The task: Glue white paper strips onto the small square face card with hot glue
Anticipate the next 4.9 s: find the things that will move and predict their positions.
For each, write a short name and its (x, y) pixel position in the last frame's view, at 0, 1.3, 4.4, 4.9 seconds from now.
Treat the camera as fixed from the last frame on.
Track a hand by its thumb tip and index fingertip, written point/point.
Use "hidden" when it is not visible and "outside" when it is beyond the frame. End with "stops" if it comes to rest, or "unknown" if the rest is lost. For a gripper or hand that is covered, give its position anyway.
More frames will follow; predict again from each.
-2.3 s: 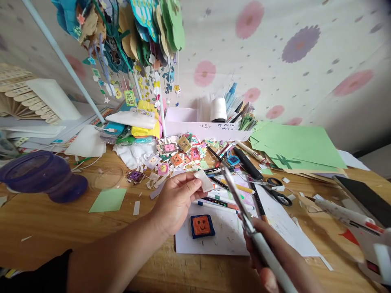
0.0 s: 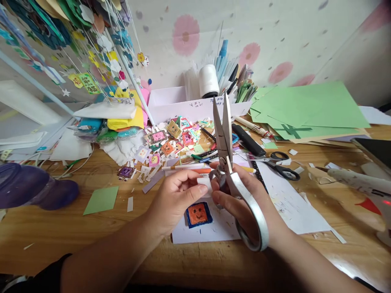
large silver scissors: (229, 173) (228, 225) hidden (259, 237)
small white paper piece: (205, 185) (184, 175) (187, 188) (191, 192)
left hand: (207, 187)/(208, 179) (182, 173)/(183, 181) (192, 184)/(182, 191) (195, 190)/(197, 193)
right hand: (210, 192)/(210, 172) (227, 275)/(219, 229) unknown

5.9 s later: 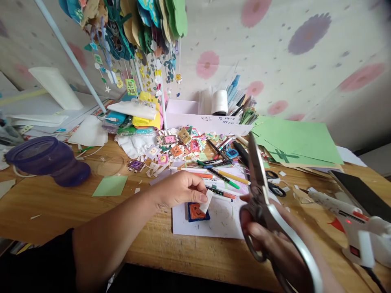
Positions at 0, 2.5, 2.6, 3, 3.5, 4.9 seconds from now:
large silver scissors: (263, 208) hidden hidden (262, 185) (256, 194) (267, 197)
small white paper piece: (206, 201) (213, 203) (213, 202) (201, 178) (204, 189) (197, 189)
left hand: (213, 201)/(205, 203) (223, 213)/(216, 203) (221, 207)/(213, 201) (208, 180)/(201, 177) (207, 194)/(202, 192) (195, 192)/(196, 195)

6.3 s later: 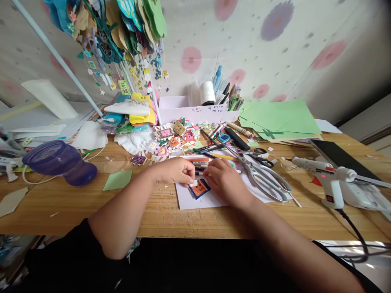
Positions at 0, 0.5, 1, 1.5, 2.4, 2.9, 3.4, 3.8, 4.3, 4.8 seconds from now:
orange and blue square face card: (199, 188) (199, 187) (205, 162) (202, 154) (191, 150) (191, 170) (185, 191) stops
small white paper piece: (193, 183) (196, 179) (194, 156) (201, 160) hidden hidden hidden hidden hidden hidden
left hand: (196, 184)/(193, 183) (196, 179)/(193, 179) (195, 155)/(193, 160) (203, 159)/(200, 162) (194, 155)/(194, 144) (189, 177)/(202, 169) (181, 194)/(200, 190) stops
right hand: (208, 173)/(205, 176) (213, 190)/(199, 178) (215, 169)/(209, 158) (212, 166)/(208, 148) (208, 179)/(202, 180) (204, 184)/(202, 188) stops

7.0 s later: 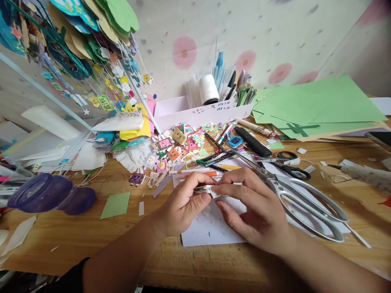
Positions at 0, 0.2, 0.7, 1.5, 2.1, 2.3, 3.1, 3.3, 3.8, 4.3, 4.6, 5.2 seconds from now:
small white paper piece: (208, 189) (207, 189) (211, 193) (209, 194) (208, 193) (209, 189) (214, 191) (214, 191) (211, 191) (211, 190) (210, 189) (207, 179)
left hand: (210, 195)/(216, 185) (210, 195)/(215, 185) (214, 201)/(216, 186) (204, 188)/(212, 190) (205, 184)/(213, 190) (207, 188)/(212, 190) (220, 206)/(213, 193) (221, 206)/(214, 191) (221, 206)/(215, 192) (218, 200)/(215, 197) (216, 195)/(214, 191) (208, 185)/(210, 181)
right hand: (223, 199)/(213, 193) (218, 199)/(212, 192) (222, 197)/(215, 199) (223, 197)/(213, 200) (219, 196)/(212, 199) (218, 192)/(213, 196) (220, 189)/(220, 190) (220, 191)/(220, 194) (217, 189)/(218, 192) (218, 187)/(217, 192) (217, 189)/(219, 192) (252, 179)/(246, 166)

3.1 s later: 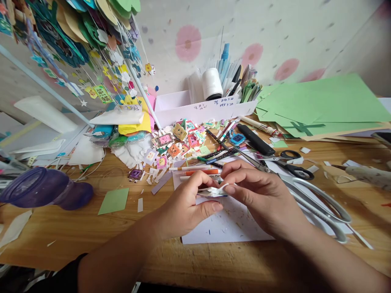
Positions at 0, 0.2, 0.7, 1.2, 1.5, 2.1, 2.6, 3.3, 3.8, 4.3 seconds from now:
orange and blue square face card: (210, 193) (210, 192) (209, 192) (210, 194) (209, 190) (207, 188) (211, 192) (202, 184) (194, 173) (198, 177)
small white paper piece: (217, 190) (217, 189) (214, 189) (214, 188) (213, 187) (210, 176) (209, 178) (205, 172) (194, 169) (201, 174)
white hot glue gun: (373, 176) (373, 176) (373, 176) (373, 176) (373, 176) (373, 176) (373, 176) (352, 179) (274, 183) (273, 185)
left hand: (223, 205)/(216, 191) (224, 205)/(217, 189) (224, 205)/(217, 190) (221, 199)/(218, 195) (219, 193)/(216, 189) (211, 183)/(213, 179) (206, 181)/(211, 180) (198, 174)/(204, 175) (199, 173)/(203, 171) (205, 179)/(208, 173)
right hand: (224, 187)/(224, 189) (224, 189)/(224, 192) (220, 187)/(221, 190) (221, 185)/(221, 190) (220, 187)/(223, 191) (258, 178)/(253, 164) outside (330, 201)/(322, 202) (260, 198)/(258, 200) (254, 201)/(256, 199)

